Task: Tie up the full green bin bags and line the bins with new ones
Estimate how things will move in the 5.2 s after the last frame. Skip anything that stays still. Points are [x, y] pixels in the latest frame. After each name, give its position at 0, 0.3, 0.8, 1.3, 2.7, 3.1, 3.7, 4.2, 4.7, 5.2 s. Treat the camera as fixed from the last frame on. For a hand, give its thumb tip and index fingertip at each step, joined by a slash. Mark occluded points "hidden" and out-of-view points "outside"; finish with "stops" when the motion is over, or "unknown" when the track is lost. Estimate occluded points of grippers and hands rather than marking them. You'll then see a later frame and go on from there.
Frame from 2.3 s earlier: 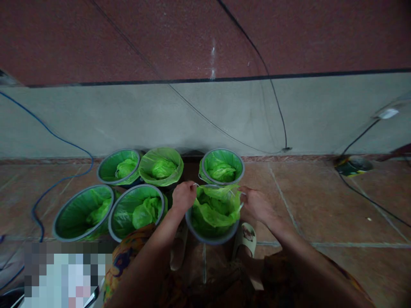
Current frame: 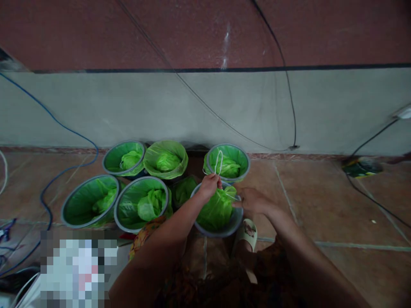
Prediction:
left hand: [220, 174]/[220, 182] [224, 179]/[223, 187] [232, 197]/[233, 201] [228, 185]/[230, 193] [231, 183]/[235, 183] [229, 181]/[230, 185] [216, 180]/[216, 185] [219, 175]/[216, 182] [234, 191]/[228, 196] [231, 178]/[227, 182]
right hand: [233, 205]/[237, 203] [231, 188]/[234, 197] [228, 184]/[232, 194] [231, 181]/[230, 188] [227, 189]/[226, 188] [233, 177]/[233, 182] [239, 172]/[244, 181] [235, 179]/[239, 185] [244, 169]/[235, 167] [227, 184]/[228, 189]

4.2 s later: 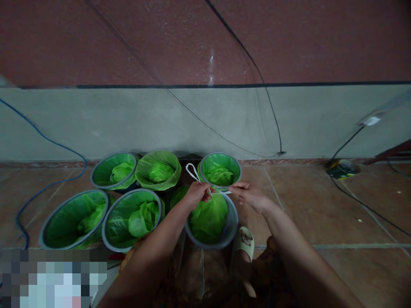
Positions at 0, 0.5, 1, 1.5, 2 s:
left hand: [211, 185]/[208, 192] [226, 201]/[221, 206] [223, 188]/[219, 191] [219, 194]/[220, 192] [217, 192]/[225, 189]
right hand: [227, 189]/[231, 194] [234, 179]/[226, 177] [219, 194]/[221, 199] [221, 199]/[225, 205] [215, 194]/[214, 196]

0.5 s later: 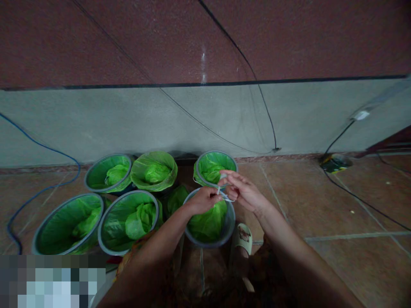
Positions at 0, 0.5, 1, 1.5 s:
left hand: [223, 199]/[217, 205] [219, 186]/[215, 190] [215, 193]/[216, 190] [213, 191]/[221, 187]
right hand: [228, 177]/[221, 175] [215, 192]/[217, 197] [218, 198]/[222, 203] [211, 193]/[211, 195]

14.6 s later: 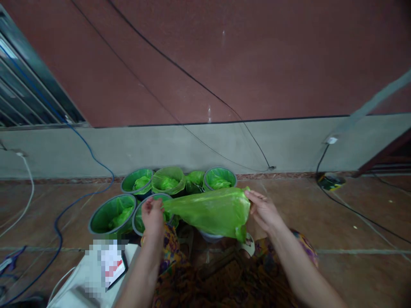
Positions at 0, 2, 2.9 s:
empty green bin bag: [213, 211] [198, 187] [209, 199]
left hand: [163, 202]/[158, 199] [155, 207]/[159, 194] [151, 202]/[153, 195]

